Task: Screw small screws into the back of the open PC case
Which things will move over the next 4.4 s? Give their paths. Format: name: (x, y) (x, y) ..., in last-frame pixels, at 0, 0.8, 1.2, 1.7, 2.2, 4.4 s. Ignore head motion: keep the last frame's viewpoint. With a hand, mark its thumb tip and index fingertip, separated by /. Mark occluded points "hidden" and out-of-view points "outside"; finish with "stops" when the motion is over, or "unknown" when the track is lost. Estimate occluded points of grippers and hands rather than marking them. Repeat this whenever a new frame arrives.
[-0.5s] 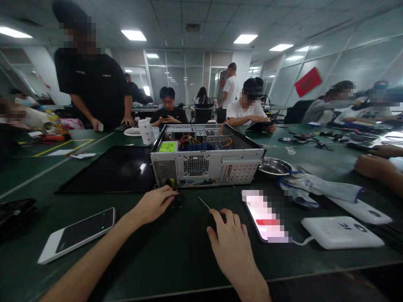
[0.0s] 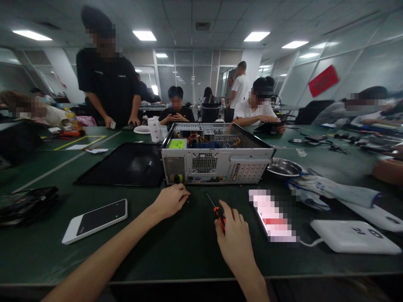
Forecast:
orange and black screwdriver: (218, 213) (195, 202) (193, 203) (191, 204) (192, 204) hidden
small silver screw: hidden (177, 174) (182, 179) (181, 182) (182, 182) (169, 175)
left hand: (187, 197)/(191, 197) (177, 171)/(178, 178) (179, 177)/(182, 174) (182, 180)/(184, 178) (181, 181)/(184, 179) (170, 174)/(171, 172)
right hand: (221, 220)/(219, 202) (202, 211)/(195, 202) (201, 212)/(195, 202) stops

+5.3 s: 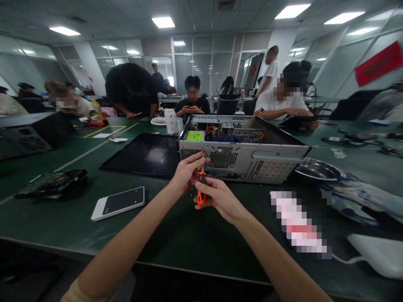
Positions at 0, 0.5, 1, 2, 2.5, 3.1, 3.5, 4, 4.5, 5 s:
orange and black screwdriver: (201, 179) (202, 176) (201, 176) (200, 173) (200, 175) (202, 173) (200, 174) (201, 175) (194, 171) (202, 174)
left hand: (206, 159)/(204, 153) (204, 156)/(203, 151) (204, 156)/(203, 152) (198, 164)/(205, 173) (202, 166)/(208, 169) (204, 163)/(207, 167) (202, 164)/(209, 167) (206, 165)/(207, 173) (200, 160)/(202, 167) (191, 138)/(186, 149)
right hand: (193, 182)/(193, 186) (196, 175)/(191, 177) (197, 174)/(190, 176) (201, 174)/(195, 175) (202, 175)/(198, 171) (204, 175)/(199, 181) (201, 179)/(194, 177) (201, 175)/(195, 183) (202, 175)/(192, 182) (203, 177)/(199, 180)

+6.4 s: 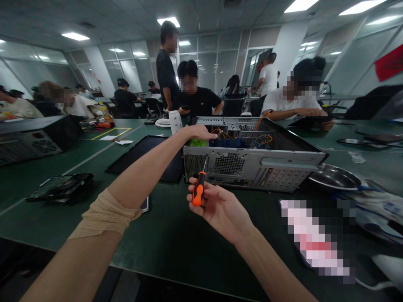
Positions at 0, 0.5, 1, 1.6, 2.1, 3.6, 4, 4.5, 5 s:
orange and black screwdriver: (201, 180) (209, 183) (206, 178) (206, 176) (207, 178) (204, 178) stops
right hand: (204, 192)/(193, 180) (208, 180)/(206, 180) (206, 177)/(207, 177) (207, 173)/(203, 168) (209, 170)/(208, 173) (206, 170)/(201, 172) (208, 171)/(204, 169) (206, 170)/(203, 170) (206, 168)/(203, 171)

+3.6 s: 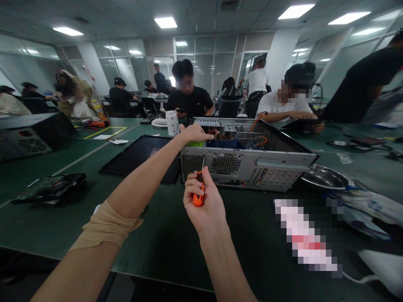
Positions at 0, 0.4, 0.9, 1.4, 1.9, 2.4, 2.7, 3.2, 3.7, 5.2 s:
orange and black screwdriver: (201, 178) (203, 177) (201, 177) (201, 177) (204, 178) (202, 178) (200, 181) (205, 181) (204, 182) (219, 184)
left hand: (214, 137)/(205, 139) (214, 137)/(205, 139) (215, 137)/(205, 141) (210, 132)/(207, 135) (179, 134)/(184, 132) (203, 158)/(210, 169) (204, 161)/(205, 169) (205, 164)/(210, 170) (208, 177)/(212, 173) (179, 159)/(182, 161)
right hand: (203, 170)/(198, 172) (204, 170)/(201, 169) (203, 170)/(200, 170) (202, 168)/(200, 171) (202, 170)/(202, 167) (200, 169)/(199, 162) (194, 198)/(198, 185) (198, 195)/(203, 195) (201, 196)/(197, 192) (219, 192)/(228, 189)

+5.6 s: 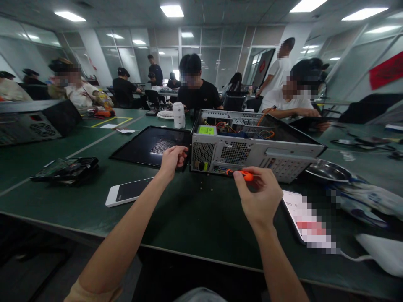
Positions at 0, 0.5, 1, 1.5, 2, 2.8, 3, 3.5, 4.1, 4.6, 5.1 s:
orange and black screwdriver: (238, 174) (212, 186) (213, 186) (213, 184) (208, 180) (210, 184) (210, 185) (210, 186) (209, 186) (211, 184) (212, 181)
small silver screw: hidden hidden (206, 164) (207, 163) (208, 170) (208, 173) (208, 173) (210, 173) hidden hidden hidden
left hand: (187, 148)/(187, 151) (212, 183)/(211, 192) (216, 179)/(216, 186) (212, 175)/(207, 165) (209, 175)/(211, 169) (209, 178)/(210, 186) (210, 178)/(210, 176) (211, 180)/(212, 176) (214, 179)/(213, 190) (210, 176)/(210, 178) (198, 152)/(193, 131)
right hand: (237, 173)/(242, 171) (214, 195)/(214, 193) (211, 179)/(211, 182) (209, 176)/(206, 175) (207, 173)/(205, 177) (210, 182)/(209, 186) (209, 181)/(209, 186) (210, 182)/(210, 187) (210, 180)/(211, 185) stops

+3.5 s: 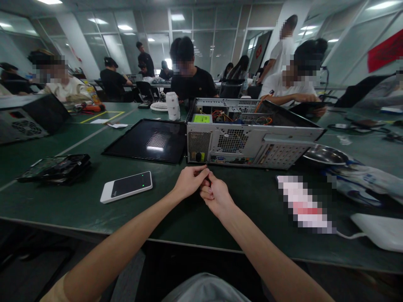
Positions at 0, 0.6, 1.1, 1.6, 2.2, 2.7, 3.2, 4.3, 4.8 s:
orange and black screwdriver: (207, 176) (207, 176) (209, 175) (209, 172) (207, 172) (204, 172) (203, 178) (236, 188) (236, 188)
left hand: (208, 170)/(209, 166) (211, 169)/(210, 180) (207, 166)/(207, 168) (193, 143)/(186, 120) (191, 144)/(194, 124) (190, 138)/(187, 124) (193, 141)/(187, 123) (208, 179)/(210, 175) (211, 180)/(213, 178)
right hand: (207, 173)/(208, 177) (208, 170)/(208, 175) (209, 170)/(208, 174) (209, 171)/(206, 173) (209, 170)/(206, 173) (204, 170)/(202, 172) (203, 176)/(200, 177) (239, 201)/(239, 181) (239, 203)/(238, 181)

